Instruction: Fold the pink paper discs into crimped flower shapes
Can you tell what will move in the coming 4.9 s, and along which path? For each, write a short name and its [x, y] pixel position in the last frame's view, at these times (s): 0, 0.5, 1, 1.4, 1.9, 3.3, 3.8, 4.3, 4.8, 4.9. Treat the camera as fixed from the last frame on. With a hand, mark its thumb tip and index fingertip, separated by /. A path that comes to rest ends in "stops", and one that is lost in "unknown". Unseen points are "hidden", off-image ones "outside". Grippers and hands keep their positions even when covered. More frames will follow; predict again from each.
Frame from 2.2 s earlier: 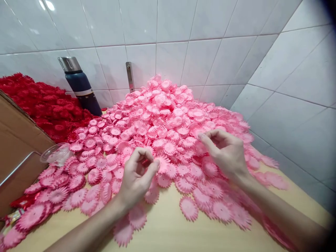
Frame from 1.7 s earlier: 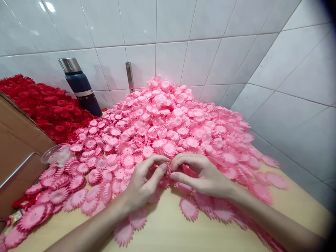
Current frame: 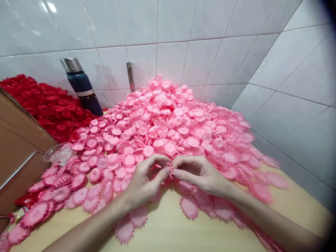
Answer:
left hand: [171, 170]/[172, 164] [174, 172]/[173, 166] [159, 167]/[166, 170] [157, 167]/[176, 167] [170, 169]/[174, 168] [173, 169]/[173, 168] [173, 171]/[172, 167] [169, 167]/[167, 163] [171, 168]/[168, 162] [172, 169]/[168, 162]
right hand: [174, 173]/[172, 175] [174, 173]/[173, 176] [179, 165]/[180, 169] [176, 166]/[178, 170] [171, 170]/[172, 172] [172, 176]/[168, 176] [172, 173]/[168, 176] [173, 169]/[171, 174] [172, 174]/[170, 175] [173, 175]/[170, 175]

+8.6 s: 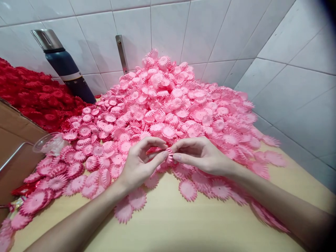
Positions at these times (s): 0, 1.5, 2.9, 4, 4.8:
left hand: [169, 154]/[168, 148] [169, 153]/[167, 148] [170, 153]/[168, 149] [170, 154]/[167, 149] [164, 152]/[164, 156]
right hand: [173, 160]/[168, 156] [172, 161]/[170, 160] [171, 157]/[171, 157] [172, 159]/[169, 159] [175, 153]/[177, 156]

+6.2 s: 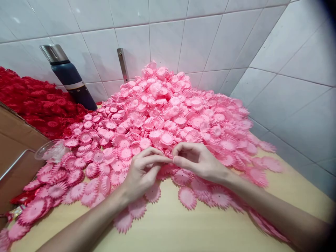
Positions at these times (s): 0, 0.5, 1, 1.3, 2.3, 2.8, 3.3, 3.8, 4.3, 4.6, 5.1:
pink paper disc stack: [171, 158] [171, 157] [167, 159] [168, 160] [165, 159] [156, 155] [159, 152] [160, 157] [167, 155] hidden hidden
left hand: [161, 161]/[173, 164] [160, 160]/[164, 168] [172, 163]/[166, 167] [169, 163]/[165, 174] [166, 162]/[163, 173] [151, 151]/[150, 167] [160, 152]/[160, 155] [156, 153]/[161, 155] [165, 158]/[164, 150] [163, 154]/[162, 143] [169, 162]/[166, 154]
right hand: [170, 162]/[173, 163] [181, 154]/[180, 160] [174, 160]/[177, 165] [176, 160]/[178, 168] [169, 157]/[169, 149] [194, 131]/[197, 127] [174, 150]/[176, 140] [172, 158]/[188, 153] [173, 157]/[175, 153] [181, 138]/[186, 137] [171, 153]/[169, 153]

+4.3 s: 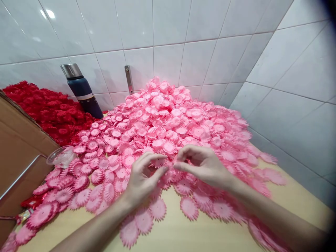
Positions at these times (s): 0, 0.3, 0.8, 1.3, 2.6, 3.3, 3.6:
pink paper disc: hidden hidden [169, 163] [170, 163] [173, 169] [172, 173] [141, 137]
left hand: [168, 166]/[167, 158] [166, 163]/[165, 152] [171, 170]/[169, 163] [167, 166]/[167, 164] [167, 167]/[168, 174] [167, 168]/[168, 175] [144, 142]/[147, 144]
right hand: [176, 165]/[178, 162] [183, 148]/[188, 146] [173, 162]/[172, 161] [173, 163]/[174, 155] [172, 180]/[186, 170] [170, 189]/[193, 176] [195, 203]/[214, 187]

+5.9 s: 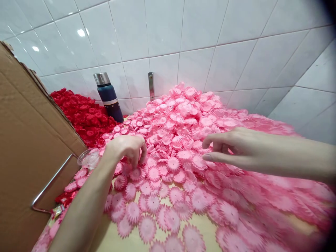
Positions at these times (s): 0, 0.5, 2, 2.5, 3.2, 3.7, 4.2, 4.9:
pink paper disc: hidden [171, 136] [191, 138] [195, 139] [196, 142] [158, 136] hidden hidden
left hand: [134, 168]/[140, 165] [168, 133]/[170, 132] [195, 146]/[192, 139] [200, 149]/[193, 135] [200, 147]/[192, 148] [156, 140]/[153, 144] [147, 173]/[145, 162] [178, 135]/[179, 137]

